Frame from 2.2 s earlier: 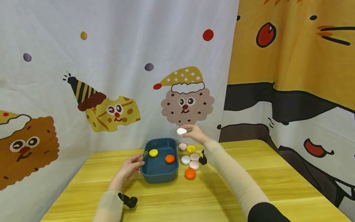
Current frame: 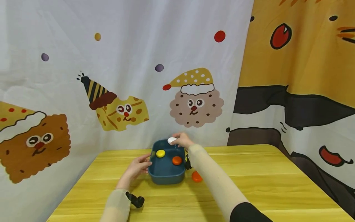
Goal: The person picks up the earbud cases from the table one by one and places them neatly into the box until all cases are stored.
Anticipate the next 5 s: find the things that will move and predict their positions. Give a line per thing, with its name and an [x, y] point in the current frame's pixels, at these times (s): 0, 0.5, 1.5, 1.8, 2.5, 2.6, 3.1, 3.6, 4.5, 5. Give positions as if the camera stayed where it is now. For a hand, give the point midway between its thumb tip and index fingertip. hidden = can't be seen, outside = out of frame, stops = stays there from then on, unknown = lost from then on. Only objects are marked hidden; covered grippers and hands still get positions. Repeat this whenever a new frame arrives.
white earbud case: [172, 141] [172, 142] [177, 152] stops
right hand: [172, 140] [173, 141] [187, 139] [195, 144] [199, 168] [198, 168] [199, 171] [198, 176] [197, 179] [197, 180]

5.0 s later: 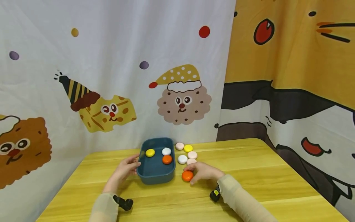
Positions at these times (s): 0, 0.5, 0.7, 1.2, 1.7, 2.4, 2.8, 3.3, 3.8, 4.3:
orange earbud case: [187, 176] [187, 176] [187, 176] [188, 172] [189, 166] [187, 154] [185, 148] [183, 145] [179, 143] [174, 142]
right hand: [187, 178] [187, 178] [187, 178] [187, 173] [189, 168] [186, 156] [184, 150] [183, 147] [178, 145] [174, 144]

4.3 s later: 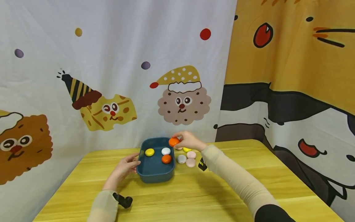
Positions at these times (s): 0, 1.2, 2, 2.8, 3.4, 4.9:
orange earbud case: [174, 142] [166, 139] [160, 139] [157, 139] [157, 149] [159, 149]
right hand: [173, 143] [165, 140] [159, 139] [156, 140] [156, 140] [190, 144]

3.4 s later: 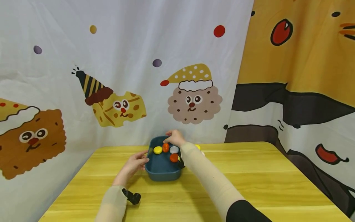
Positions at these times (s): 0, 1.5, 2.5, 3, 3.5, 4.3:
right hand: [165, 138] [199, 144] [204, 155] [202, 158] [200, 160] [199, 163]

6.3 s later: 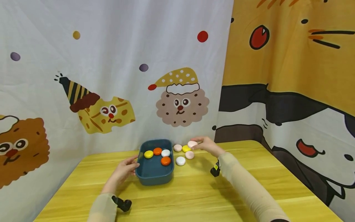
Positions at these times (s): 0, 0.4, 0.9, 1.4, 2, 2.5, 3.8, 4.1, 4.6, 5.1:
pale pink earbud case: [192, 144] [192, 141] [192, 137] [190, 135] [187, 136] [183, 137] [170, 140] [167, 141] [162, 144] [158, 146]
right hand: [192, 145] [191, 141] [191, 137] [189, 136] [186, 137] [182, 138] [169, 140] [166, 142] [160, 145] [156, 146]

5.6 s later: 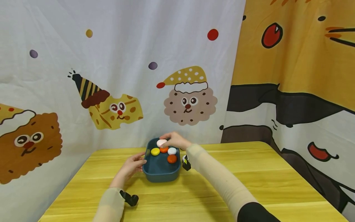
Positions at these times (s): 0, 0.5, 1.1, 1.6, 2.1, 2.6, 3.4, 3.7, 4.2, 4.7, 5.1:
pale pink earbud case: [162, 143] [159, 143] [156, 143] [156, 144] [156, 146] [155, 146] [155, 150] [155, 158] stops
right hand: [160, 143] [157, 143] [155, 143] [155, 144] [154, 146] [154, 147] [153, 148] [153, 148] [158, 142] [172, 137] [185, 139]

